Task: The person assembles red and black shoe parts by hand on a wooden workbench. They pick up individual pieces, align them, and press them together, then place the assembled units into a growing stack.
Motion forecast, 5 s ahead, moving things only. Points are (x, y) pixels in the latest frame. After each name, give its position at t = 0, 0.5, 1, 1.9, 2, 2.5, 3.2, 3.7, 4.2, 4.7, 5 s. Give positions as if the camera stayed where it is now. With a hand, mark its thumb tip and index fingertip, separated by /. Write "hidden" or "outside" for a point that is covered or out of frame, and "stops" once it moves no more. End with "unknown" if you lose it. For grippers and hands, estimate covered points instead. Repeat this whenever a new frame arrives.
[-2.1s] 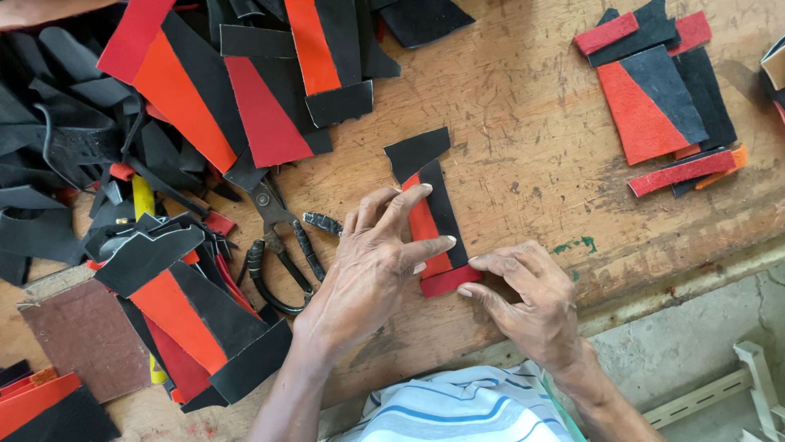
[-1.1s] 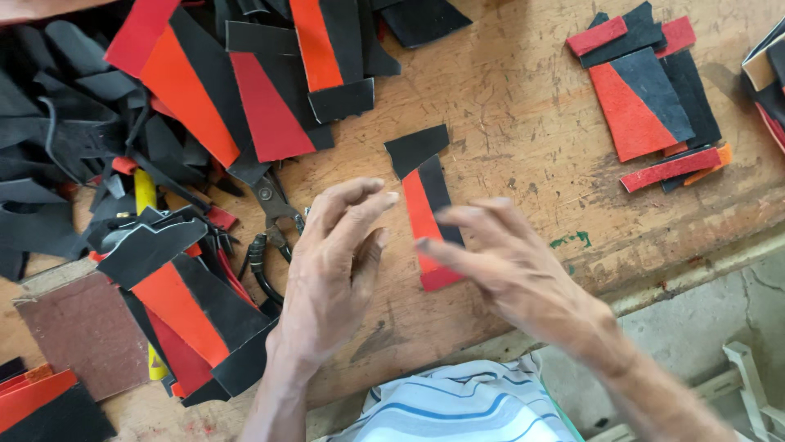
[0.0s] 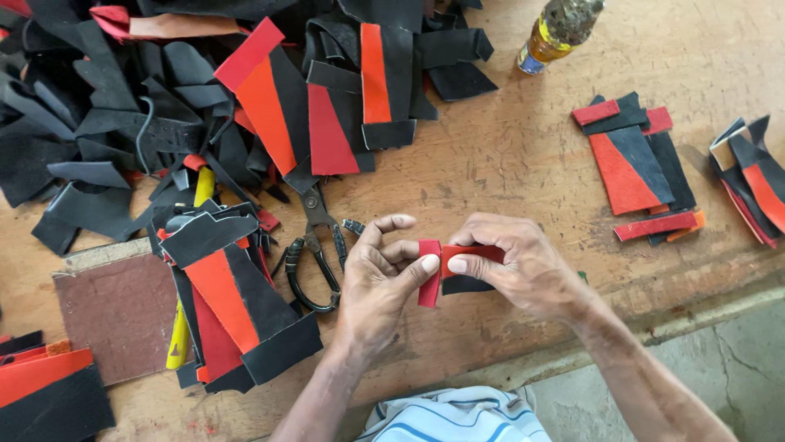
left hand: (433, 259)/(411, 221) (434, 253)/(411, 224) (436, 250)/(415, 224) (429, 241)/(410, 220) (428, 239)/(409, 220) (432, 246)/(420, 215) (435, 266)/(425, 218) (432, 252)/(410, 208) (439, 264)/(428, 219) stops
right hand: (448, 266)/(450, 251) (448, 261)/(451, 254) (448, 253)/(449, 252) (452, 243)/(450, 245) (450, 245)/(449, 247) (451, 256)/(455, 251) (461, 273)/(448, 273) (449, 262)/(446, 261) (459, 265)/(461, 267) (455, 259)/(459, 255) (459, 272)/(462, 266)

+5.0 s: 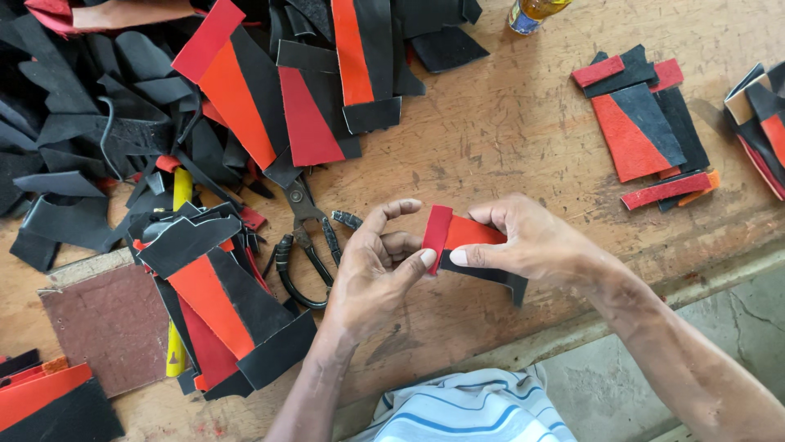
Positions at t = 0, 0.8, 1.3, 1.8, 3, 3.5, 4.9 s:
orange and black panel with red and black end strips: (473, 244) (470, 241) (469, 239) (472, 247) (461, 303) (202, 290) (232, 240)
wide orange and black trapezoid panel: (637, 131) (637, 131) (637, 131) (637, 131) (637, 131) (637, 131) (570, 163)
left hand: (433, 252)/(416, 206) (431, 252)/(416, 210) (437, 254)/(419, 208) (437, 249)/(440, 237) (398, 282)/(387, 254) (147, 360)/(112, 338) (537, 237)/(552, 207)
right hand: (457, 259)/(460, 252) (452, 251)/(445, 239) (445, 255)/(448, 237) (448, 255)/(448, 246) (478, 317)/(476, 300) (204, 316)/(214, 282) (596, 197)/(602, 177)

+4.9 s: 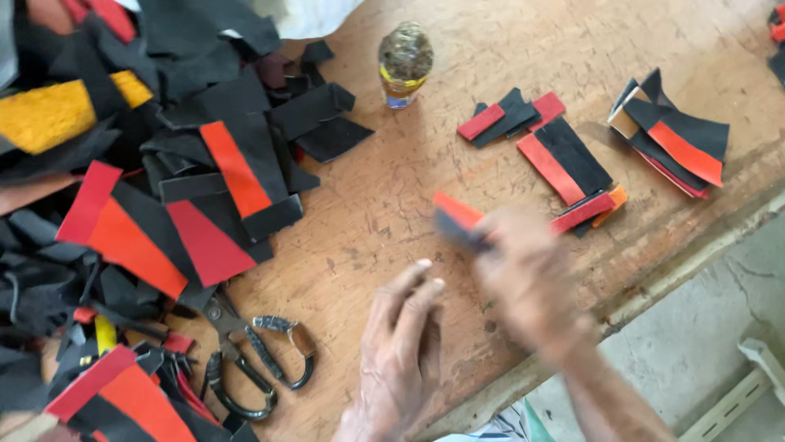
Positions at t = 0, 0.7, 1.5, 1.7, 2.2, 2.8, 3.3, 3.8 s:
wide orange and black trapezoid panel: (464, 223) (469, 246) (439, 315) (439, 286) stops
short red strip: (481, 122) (471, 130) (399, 218) stops
long red strip: (583, 214) (583, 214) (583, 214) (583, 214) (582, 209) (546, 263) (512, 313) (493, 331)
left hand: (433, 315)/(435, 288) (496, 284)/(471, 218) (461, 347)/(453, 298) (474, 325)/(464, 278) (563, 231)/(584, 164) (581, 227)/(581, 156) (551, 225)/(592, 188) (513, 256)/(536, 223)
right hand: (488, 257)/(485, 240) (477, 118)/(492, 115) (371, 250)/(395, 231) (499, 221)/(525, 191) (576, 218)/(614, 193) (593, 212)/(606, 213) (513, 338)/(510, 318) (502, 355)/(492, 331)

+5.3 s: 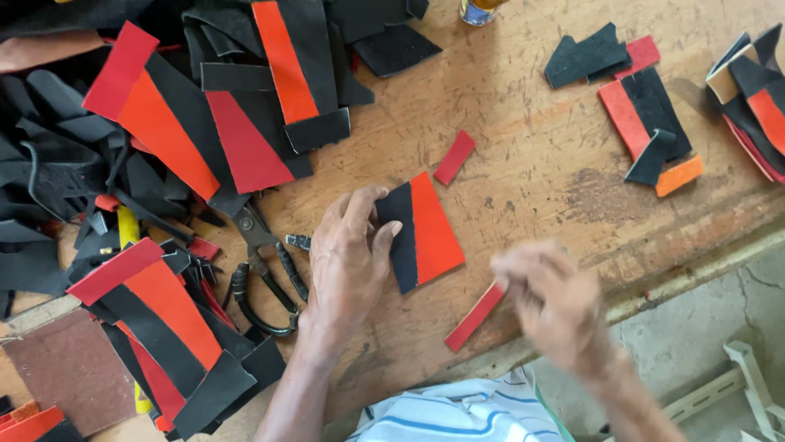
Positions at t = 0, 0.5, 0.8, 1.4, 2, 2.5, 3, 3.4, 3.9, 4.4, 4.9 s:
short red strip: (454, 157) (416, 143) (405, 160) (402, 177) stops
long red strip: (476, 316) (476, 316) (476, 316) (476, 316) (476, 316) (476, 316) (465, 321) (454, 315) (450, 308) stops
left hand: (397, 227)/(383, 194) (429, 262)/(419, 214) (436, 266)/(441, 209) (440, 264)/(441, 207) (382, 246)/(385, 233) (370, 240)/(367, 221) (364, 244)/(365, 225) (356, 243)/(357, 223) (366, 243)/(370, 228) (378, 245)/(382, 229) (367, 245)/(366, 226)
right hand: (494, 271)/(493, 254) (434, 150)/(430, 123) (427, 171)/(417, 140) (414, 167)/(402, 156) (450, 80)/(439, 74) (505, 261)/(502, 236) (492, 321)/(496, 288) (483, 320)/(490, 288) (491, 320)/(501, 277) (565, 170)/(561, 164) (574, 61)/(632, 35)

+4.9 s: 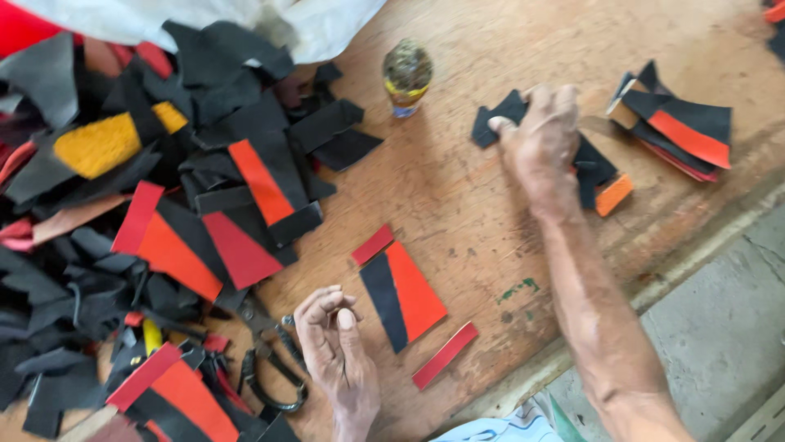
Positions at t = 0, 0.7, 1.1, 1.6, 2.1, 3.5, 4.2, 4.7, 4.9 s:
black notched leather piece: (498, 119) (494, 116) (478, 127) (442, 161) stops
left hand: (343, 313)/(339, 297) (337, 316)/(337, 302) (339, 317)/(342, 305) (350, 315)/(351, 302) (346, 309)/(339, 293) (479, 285)/(478, 247) stops
right hand: (491, 125)/(529, 98) (490, 120)/(517, 99) (455, 142)/(474, 135) (465, 224)/(468, 205) (490, 237)/(494, 230) (597, 213)/(601, 193) (585, 191)/(599, 148) (582, 191)/(603, 159) (587, 189)/(615, 161)

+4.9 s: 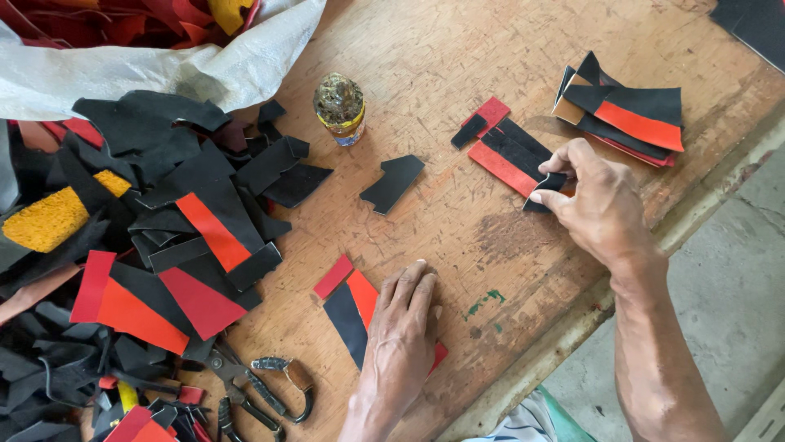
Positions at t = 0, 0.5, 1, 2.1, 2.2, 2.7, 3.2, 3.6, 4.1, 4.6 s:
small black leather piece: (546, 192) (551, 200) (509, 260) (497, 268) (497, 268) (497, 268) (497, 268) (497, 268) (497, 268) (508, 256)
narrow orange and black rectangular panel: (512, 155) (512, 155) (512, 155) (487, 193) (469, 207) (468, 211) (447, 228) stops
left hand: (431, 312)/(429, 274) (429, 314)/(429, 275) (434, 317)/(428, 276) (408, 332)/(406, 302) (395, 339)/(394, 308) (303, 323)/(291, 312) (323, 318)/(312, 305) (323, 314)/(313, 297) (324, 313)/(315, 295) (317, 316)/(313, 299)
right hand: (534, 196)/(555, 165) (556, 188)/(561, 167) (489, 299)/(491, 278) (480, 213)/(490, 191) (466, 229)/(477, 202) (480, 233)/(496, 187) (476, 234)/(485, 201) (518, 263)/(530, 249) (530, 257)/(532, 244) (503, 279)/(507, 269)

